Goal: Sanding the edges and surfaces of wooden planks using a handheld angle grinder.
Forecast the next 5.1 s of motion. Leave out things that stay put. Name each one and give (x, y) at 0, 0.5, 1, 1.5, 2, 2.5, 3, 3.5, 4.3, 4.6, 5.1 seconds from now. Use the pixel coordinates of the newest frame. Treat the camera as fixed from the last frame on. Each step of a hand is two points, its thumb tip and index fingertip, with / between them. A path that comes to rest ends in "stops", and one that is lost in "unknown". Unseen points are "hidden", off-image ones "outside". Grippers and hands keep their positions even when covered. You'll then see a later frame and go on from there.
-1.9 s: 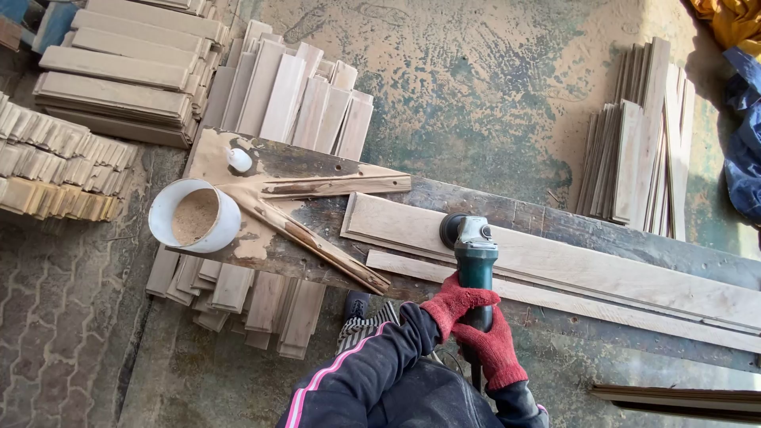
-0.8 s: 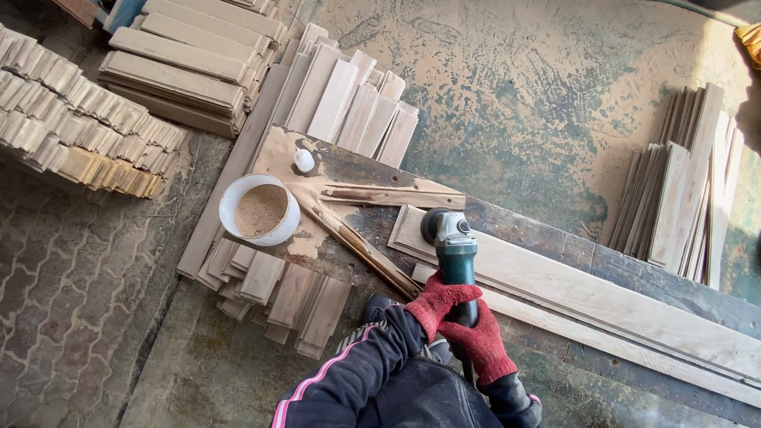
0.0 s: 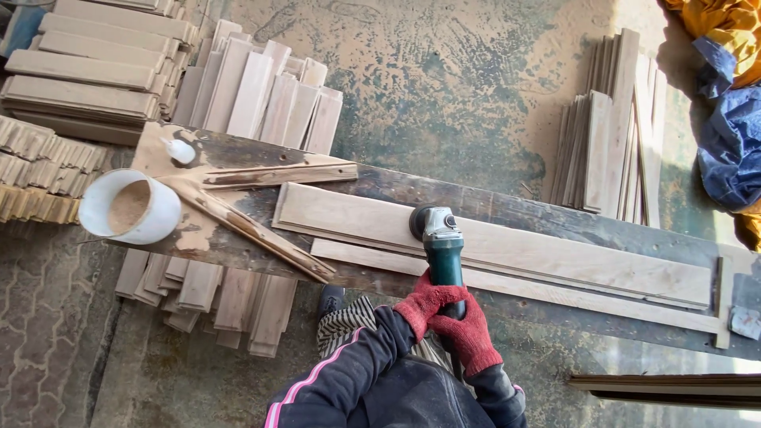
teal and silver angle grinder: (444, 256) (530, 277) (463, 271) (378, 263) (356, 259) (460, 273) (401, 256) (322, 238) (398, 251) (473, 275) (437, 274)
left hand: (460, 294)/(456, 277) (544, 315)/(532, 294) (475, 311)/(470, 290) (395, 303)/(393, 279) (376, 292)/(377, 276) (473, 314)/(468, 292) (418, 292)/(415, 272) (342, 270)/(344, 251) (413, 288)/(412, 271) (482, 314)/(478, 293) (455, 309)/(445, 292)
right hand: (434, 322)/(445, 293) (510, 335)/(521, 314) (446, 337)/(459, 309) (367, 334)/(382, 304) (356, 328)/(369, 294) (444, 337)/(457, 320) (396, 323)/(406, 293) (322, 304)/(332, 276) (391, 317)/(401, 290) (450, 334)/(459, 318) (425, 342)/(436, 319)

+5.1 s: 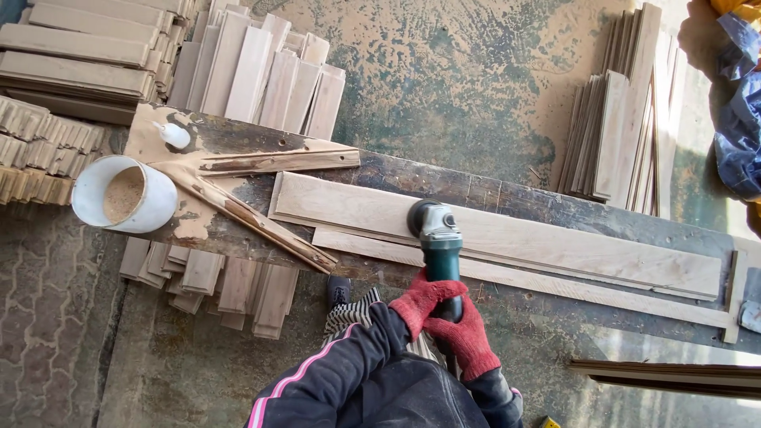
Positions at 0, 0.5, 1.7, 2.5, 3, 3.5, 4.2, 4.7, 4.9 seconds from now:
teal and silver angle grinder: (441, 256) (470, 271) (464, 250) (447, 241) (550, 268) (500, 266) (450, 262) (422, 245) (414, 247)
left hand: (460, 290)/(450, 274) (486, 305)/(480, 291) (481, 280)/(474, 267) (469, 262)/(454, 254) (567, 298)/(558, 291) (523, 300)/(513, 287) (472, 292)/(464, 282) (438, 274)/(437, 265) (430, 274)/(429, 267)
right hand: (430, 324)/(441, 300) (450, 337)/(460, 319) (446, 311)/(456, 296) (432, 310)/(450, 288) (520, 322)/(525, 311) (485, 333)/(493, 310) (442, 331)/(452, 305) (409, 312)/(423, 291) (405, 315)/(416, 296)

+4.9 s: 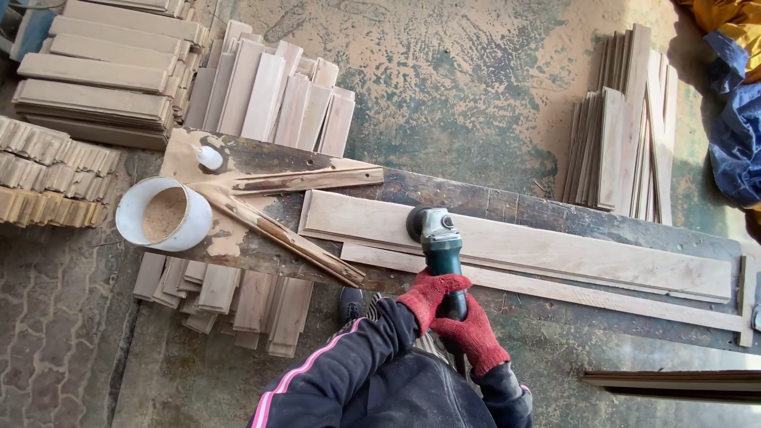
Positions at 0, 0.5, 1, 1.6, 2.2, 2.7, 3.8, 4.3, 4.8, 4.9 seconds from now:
teal and silver angle grinder: (442, 257) (480, 261) (406, 246) (345, 239) (335, 250) (339, 248) (425, 248) (442, 248) (371, 238) (360, 238)
left hand: (462, 283)/(458, 276) (499, 289)/(492, 279) (422, 269)/(420, 261) (363, 260)/(364, 254) (356, 267)/(356, 263) (360, 266)/(360, 261) (435, 274)/(435, 265) (455, 275)/(453, 268) (384, 260)/(385, 255) (373, 259)/(375, 253)
right hand: (435, 324)/(443, 305) (467, 323)/(473, 310) (403, 312)/(412, 295) (352, 306)/(364, 284) (353, 317)/(358, 286) (359, 314)/(364, 288) (416, 313)/(427, 301) (425, 313)/(438, 300) (369, 304)/(383, 291) (359, 303)/(374, 286)

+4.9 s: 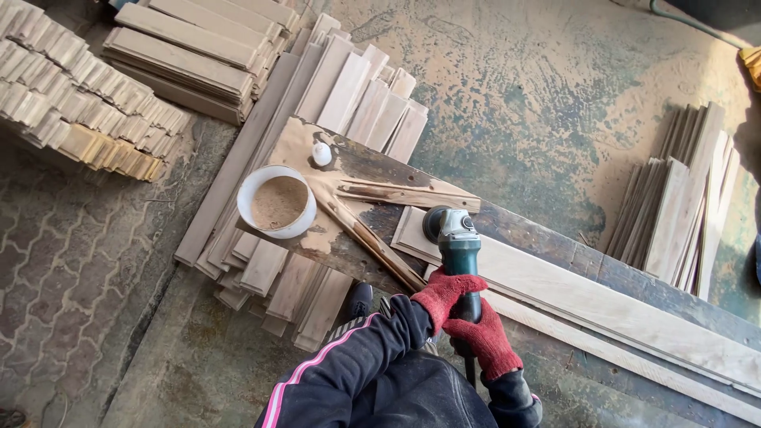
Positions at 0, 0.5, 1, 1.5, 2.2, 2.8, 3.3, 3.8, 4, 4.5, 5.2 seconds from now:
teal and silver angle grinder: (459, 258) (446, 262) (502, 278) (573, 317) (472, 289) (427, 280) (525, 316) (465, 294) (448, 293) (534, 324) (447, 277)
left hand: (479, 284)/(471, 276) (469, 288)/(463, 283) (525, 305)/(516, 297) (594, 352)/(581, 336) (493, 320)/(484, 311) (450, 307)/(443, 299) (543, 349)/(535, 338) (488, 325)/(478, 313) (474, 324)/(466, 315) (554, 360)/(544, 347) (469, 305)/(463, 297)
right hand: (448, 323)/(459, 307) (443, 331)/(452, 306) (492, 345)/(500, 327) (541, 374)/(545, 361) (462, 360)/(470, 339) (430, 355)/(437, 322) (498, 375)/(506, 364) (455, 365)/(463, 337) (446, 365)/(453, 335) (507, 385)/(514, 374) (445, 346)/(453, 324)

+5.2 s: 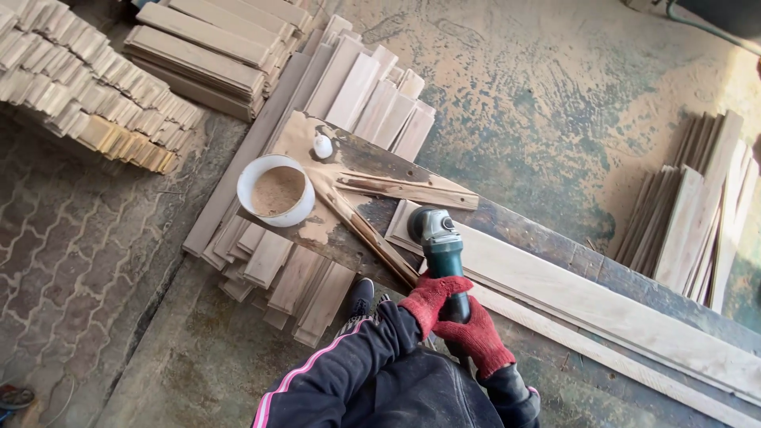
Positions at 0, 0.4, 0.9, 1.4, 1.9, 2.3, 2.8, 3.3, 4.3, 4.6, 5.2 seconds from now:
teal and silver angle grinder: (444, 259) (433, 243) (470, 262) (553, 292) (481, 252) (439, 245) (567, 299) (559, 302) (486, 286) (447, 275) (472, 287)
left hand: (464, 286)/(459, 280) (454, 266)/(445, 259) (491, 290)/(484, 281) (567, 322)/(556, 314) (500, 279)/(492, 272) (466, 268)/(449, 262) (585, 330)/(575, 320) (580, 335)/(567, 324) (506, 318)/(497, 309) (469, 305)/(461, 295) (493, 319)/(484, 306)
right hand: (439, 326)/(449, 307) (430, 309)/(438, 290) (458, 327)/(469, 313) (516, 342)/(520, 337) (464, 314)/(474, 304) (427, 319)/(444, 300) (540, 357)/(543, 349) (530, 361)/(537, 352) (469, 352)/(477, 336) (441, 347)/(449, 318) (459, 356)/(469, 335)

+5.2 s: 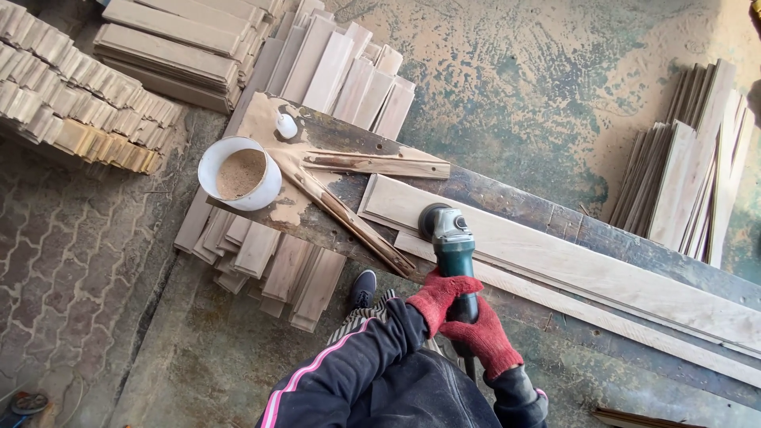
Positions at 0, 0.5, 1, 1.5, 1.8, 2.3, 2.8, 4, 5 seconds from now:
teal and silver angle grinder: (454, 259) (417, 245) (521, 286) (451, 262) (485, 268) (501, 267) (446, 239) (425, 228) (536, 263)
left hand: (474, 288)/(468, 277) (445, 265)/(426, 263) (539, 317)/(522, 300) (475, 284)/(454, 273) (506, 294)/(489, 280) (521, 298)/(513, 287) (465, 264)/(460, 259) (443, 251)/(439, 245) (559, 290)/(548, 282)
right hand: (445, 328)/(455, 307) (404, 321)/(423, 290) (485, 346)/(503, 340) (432, 328)/(454, 308) (456, 334)/(475, 316) (478, 330)/(488, 313) (440, 309)/(449, 283) (416, 292)/(427, 276) (529, 329)/(531, 310)

